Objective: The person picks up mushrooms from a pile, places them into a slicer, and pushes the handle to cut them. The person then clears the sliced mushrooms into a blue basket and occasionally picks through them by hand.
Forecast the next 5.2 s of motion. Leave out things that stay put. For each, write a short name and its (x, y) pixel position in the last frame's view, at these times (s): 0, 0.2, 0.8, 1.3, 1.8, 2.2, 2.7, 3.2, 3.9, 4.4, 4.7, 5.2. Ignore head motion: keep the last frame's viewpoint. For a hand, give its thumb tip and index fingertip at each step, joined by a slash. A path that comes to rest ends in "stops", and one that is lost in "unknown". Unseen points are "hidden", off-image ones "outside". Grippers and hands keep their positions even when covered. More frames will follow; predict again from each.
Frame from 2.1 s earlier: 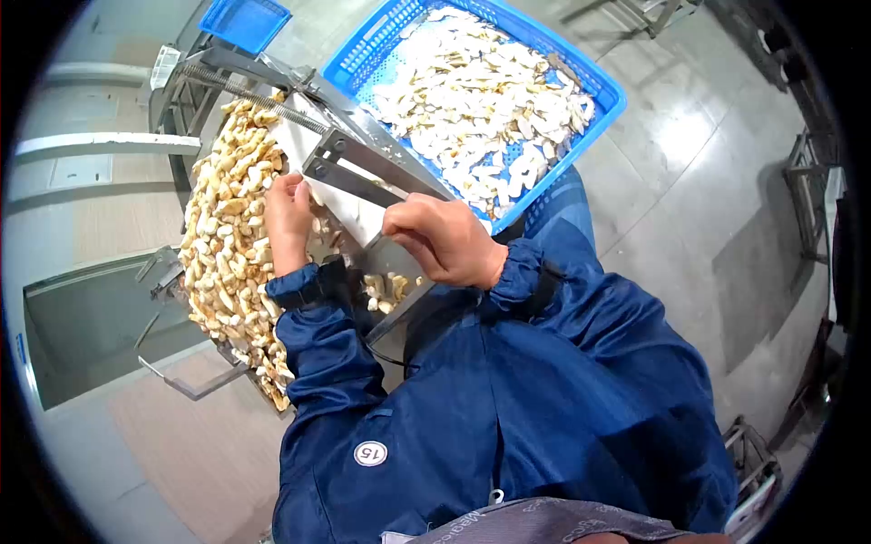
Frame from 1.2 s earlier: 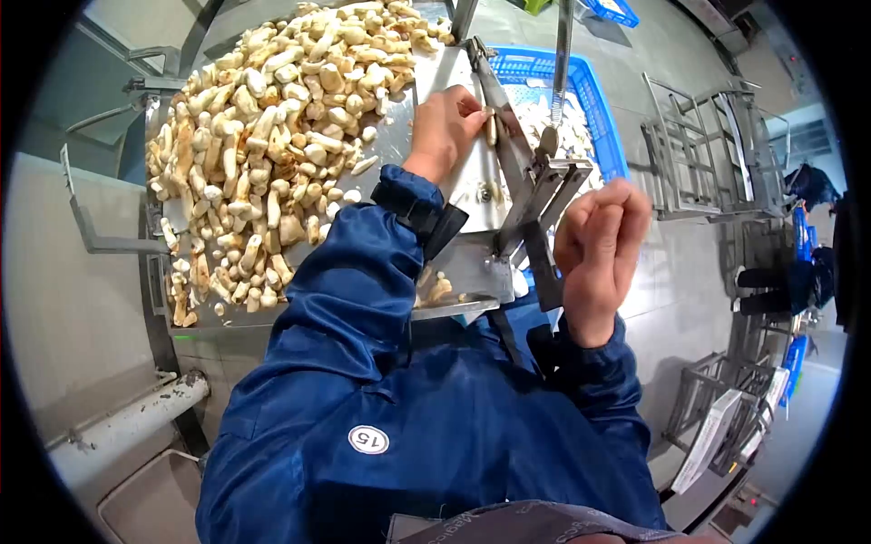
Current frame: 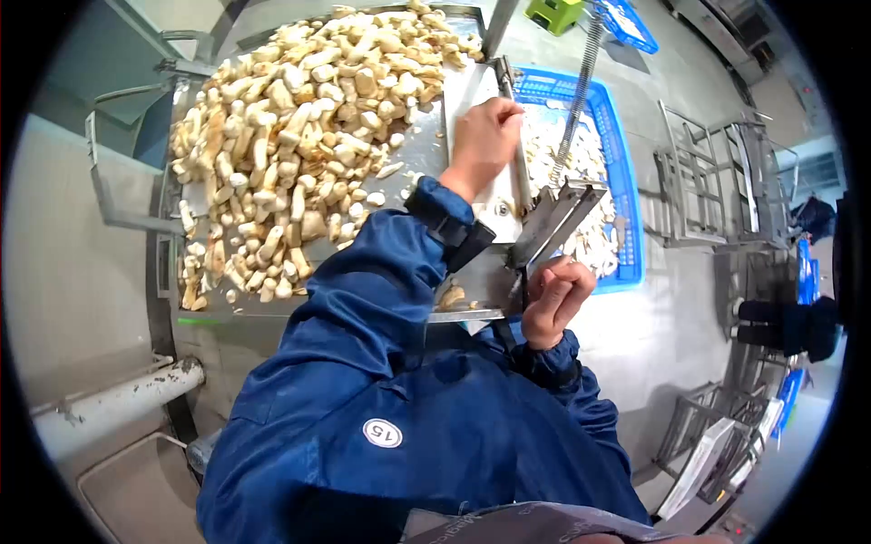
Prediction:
metal slicer lever handle: (547, 282) (555, 283) (574, 284) (564, 284) (604, 234) (599, 236) (568, 269) (558, 281) (566, 281) (615, 230) (579, 261) (608, 221)
whole pale mushroom: hidden hidden hidden hidden hidden hidden hidden hidden (498, 141) (512, 139) (508, 138) (517, 139)
left hand: (520, 119)/(517, 112) (512, 112)/(510, 95) (390, 122)/(382, 102) (515, 150)/(505, 119) (514, 144)/(509, 129) (518, 144)/(515, 138) (513, 141)/(507, 128) (516, 115)/(514, 97) (508, 129)/(496, 123) (509, 130)/(500, 128) stops
right hand: (559, 279)/(557, 271) (555, 275)/(556, 269) (548, 276)/(560, 268) (545, 275)/(551, 267) (627, 216)/(615, 211) (623, 225)/(611, 216) (577, 264)/(571, 263) (555, 275)/(556, 270) (542, 274)/(549, 266) (630, 214)/(617, 201) (594, 248)/(586, 245) (646, 193)/(626, 198)

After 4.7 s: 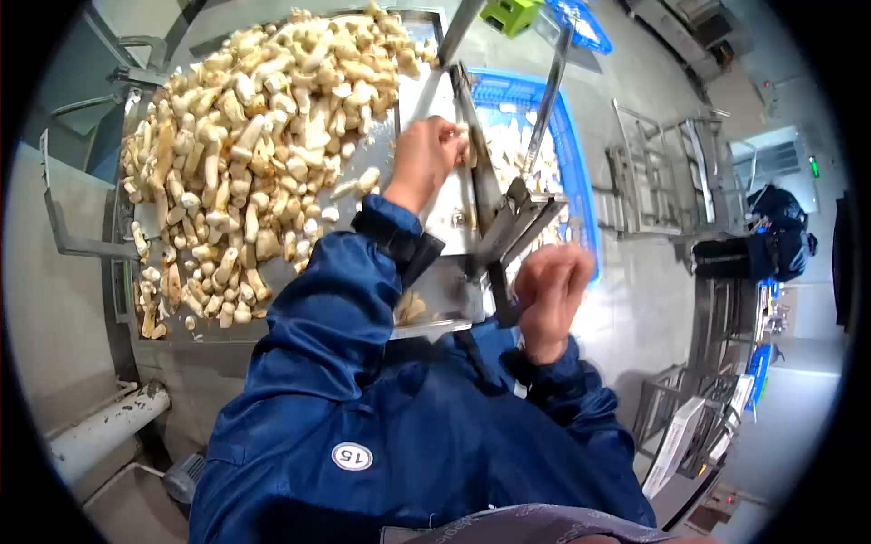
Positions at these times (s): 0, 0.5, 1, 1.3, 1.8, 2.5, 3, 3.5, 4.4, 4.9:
metal slicer lever handle: (544, 275) (576, 239) (543, 275) (587, 241) (539, 288) (544, 289) (569, 259) stops
left hand: (461, 140)/(454, 133) (462, 140)/(459, 130) (466, 141)/(465, 135) (469, 140)/(468, 136) (461, 130)/(461, 124) (367, 205)/(369, 173) (288, 304)/(287, 294) (288, 301)/(290, 293) stops
right hand: (558, 259)/(549, 256) (613, 208)/(592, 212) (569, 258)/(554, 259) (594, 222)/(583, 215) (503, 286)/(518, 276) (510, 288)/(525, 280) (485, 209)/(489, 198) (484, 194)/(493, 179) (491, 201)/(491, 194) (498, 197)/(503, 195)

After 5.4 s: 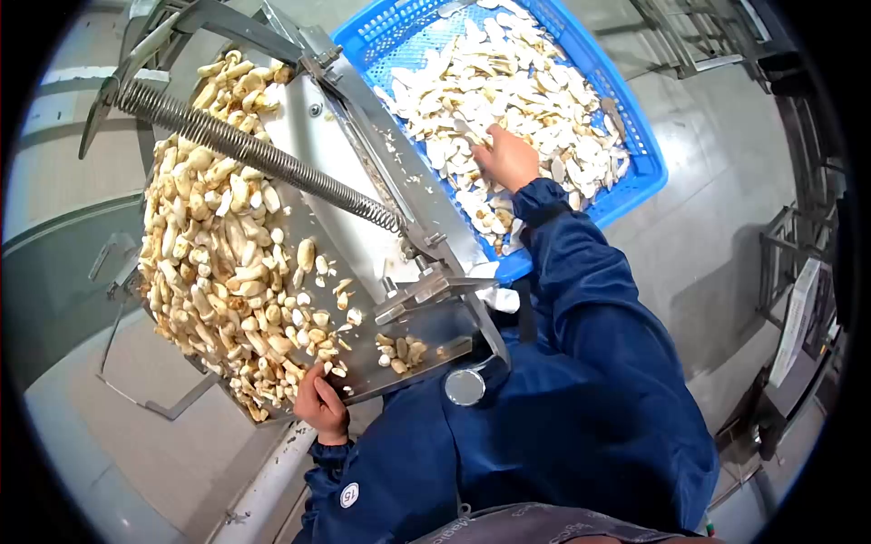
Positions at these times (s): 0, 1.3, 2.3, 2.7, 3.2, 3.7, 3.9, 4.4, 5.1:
metal slicer lever handle: (471, 384) (471, 384) (471, 384) (471, 384) (471, 384) (471, 384) (471, 384) (471, 384) (439, 413)
few mushroom slices: (482, 137) (437, 151) (574, 181) (355, 511) hidden hidden hidden hidden hidden
whole pale mushroom: hidden hidden hidden hidden hidden hidden (243, 376) (299, 230) (367, 185)
left hand: (316, 379)/(317, 366) (317, 379)/(319, 368) (317, 382)/(315, 370) (291, 441)/(305, 414) (257, 461)/(253, 450) (221, 424)/(215, 414) (240, 380)/(234, 365) (303, 234)/(292, 229) (354, 179)/(355, 168)
right hand: (477, 149)/(491, 134) (442, 165)/(447, 147) (569, 202)/(560, 162) (328, 487)/(298, 474) (335, 459)/(296, 456) (383, 445)/(344, 455) (405, 443)/(367, 463) (524, 371)/(508, 374) (445, 416)/(416, 370)

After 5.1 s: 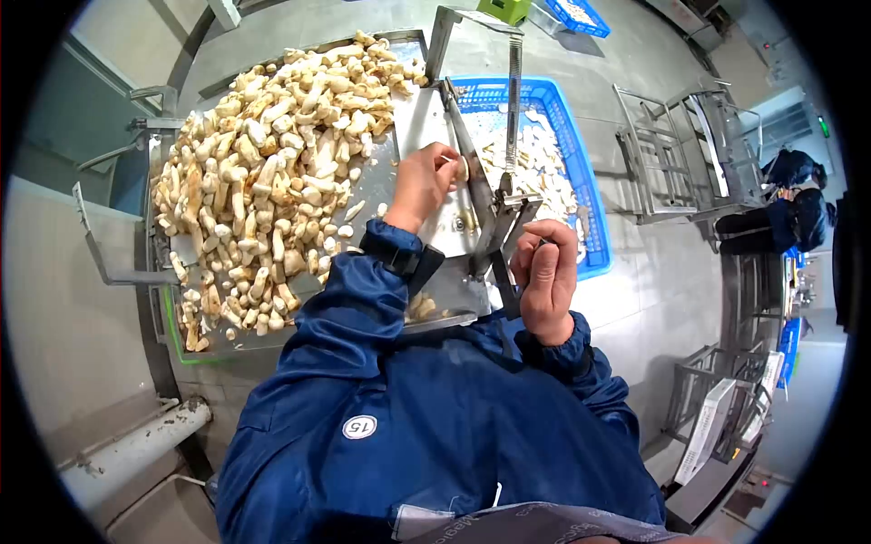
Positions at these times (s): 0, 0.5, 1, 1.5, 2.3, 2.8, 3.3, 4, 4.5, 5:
metal slicer lever handle: (536, 253) (509, 281) (522, 272) (538, 251) (514, 279) (511, 282) (512, 282) (513, 282) (540, 248) (521, 279)
small heap of mushroom scraps: (421, 307) (421, 307) (421, 307) (421, 307) (421, 307) (386, 311) (321, 311) stops
whole pale mushroom: hidden hidden hidden hidden hidden hidden (330, 167) (451, 154) (461, 160) (459, 156)
left hand: (458, 161)/(456, 158) (457, 160)/(454, 160) (460, 161)/(456, 160) (461, 162)/(456, 159) (426, 186)/(431, 173) (402, 319)/(410, 310) (321, 196)/(332, 180) (459, 140)/(453, 146) (458, 154)/(452, 150) (457, 153)/(456, 149)
right hand: (544, 249)/(528, 226) (516, 279)/(507, 275) (533, 269)/(517, 264) (544, 245)/(528, 245) (506, 280)/(501, 277) (511, 282)/(504, 274) (514, 283)/(505, 275) (511, 282)/(504, 277) (554, 230)/(536, 226) (529, 276)/(516, 266)

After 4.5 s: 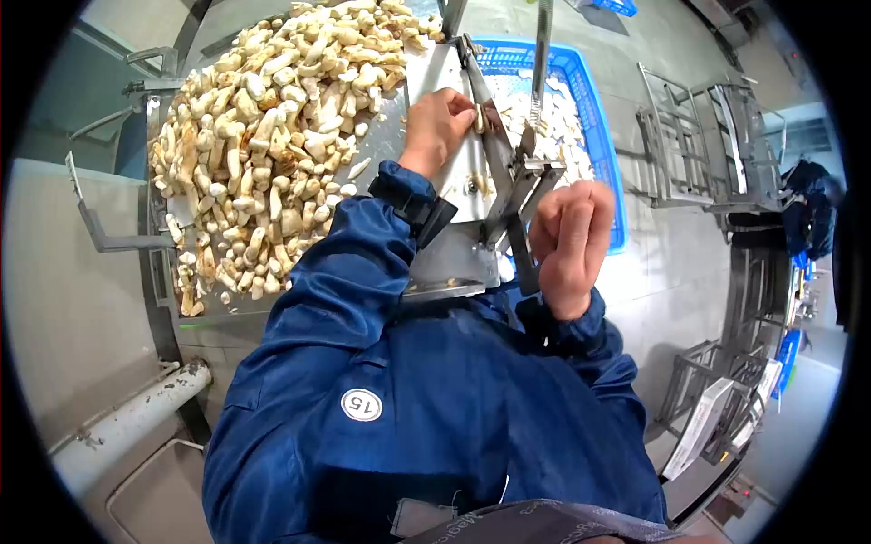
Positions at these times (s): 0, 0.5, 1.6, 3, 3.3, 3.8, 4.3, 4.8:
metal slicer lever handle: (563, 220) (537, 253) (529, 259) (530, 257) (529, 258) (566, 218) (546, 238) (525, 255)
whole pale mushroom: hidden hidden hidden (345, 131) (459, 93) (477, 113) stops
left hand: (474, 113)/(468, 110) (474, 112)/(472, 109) (331, 135)/(328, 130) (347, 137)/(339, 124) (465, 96)/(453, 91) (472, 114)/(468, 105) stops
right hand: (581, 202)/(560, 196) (547, 250)/(533, 238) (526, 257)/(519, 246) (525, 257)/(520, 245) (523, 254)/(519, 245) (576, 209)/(558, 209) (559, 233)/(547, 224) (530, 257)/(525, 245)

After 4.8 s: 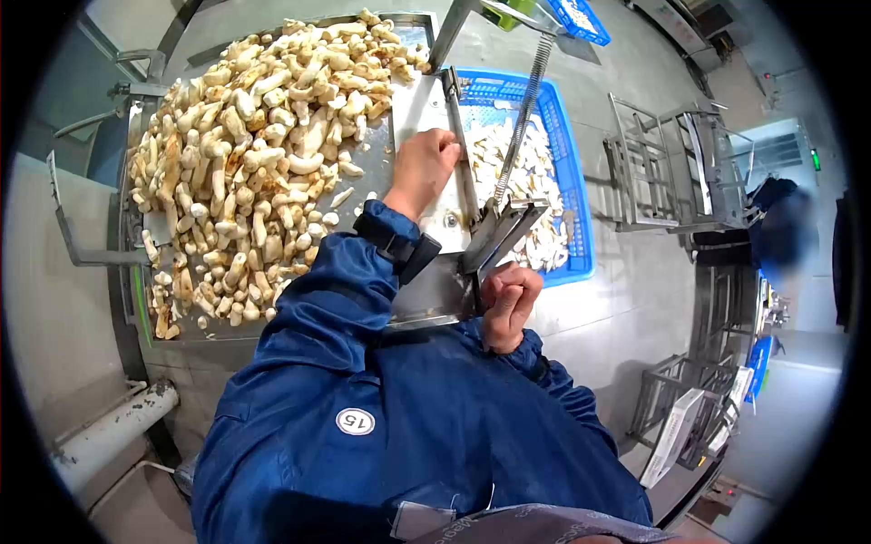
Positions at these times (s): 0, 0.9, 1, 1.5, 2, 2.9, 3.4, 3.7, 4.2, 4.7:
metal slicer lever handle: (506, 287) (508, 289) (508, 288) (508, 291) (540, 262) (509, 285) (508, 290) (509, 289) (509, 288) (526, 276)
left hand: (459, 146)/(453, 141) (346, 167)/(353, 163) (356, 166)/(358, 162) (457, 140)/(452, 141) (452, 143)/(449, 143) (454, 142)/(453, 149) (408, 149)/(407, 129) (268, 166)/(268, 151) (444, 133)/(432, 133) (450, 153)/(445, 138)
right hand: (511, 289)/(506, 277) (505, 287)/(498, 278) (502, 285)/(497, 276) (504, 287)/(502, 277) (546, 254)/(536, 248) (500, 285)/(498, 278) (506, 286)/(500, 278) (504, 285)/(497, 279) (500, 284)/(497, 276) (524, 273)/(517, 263)

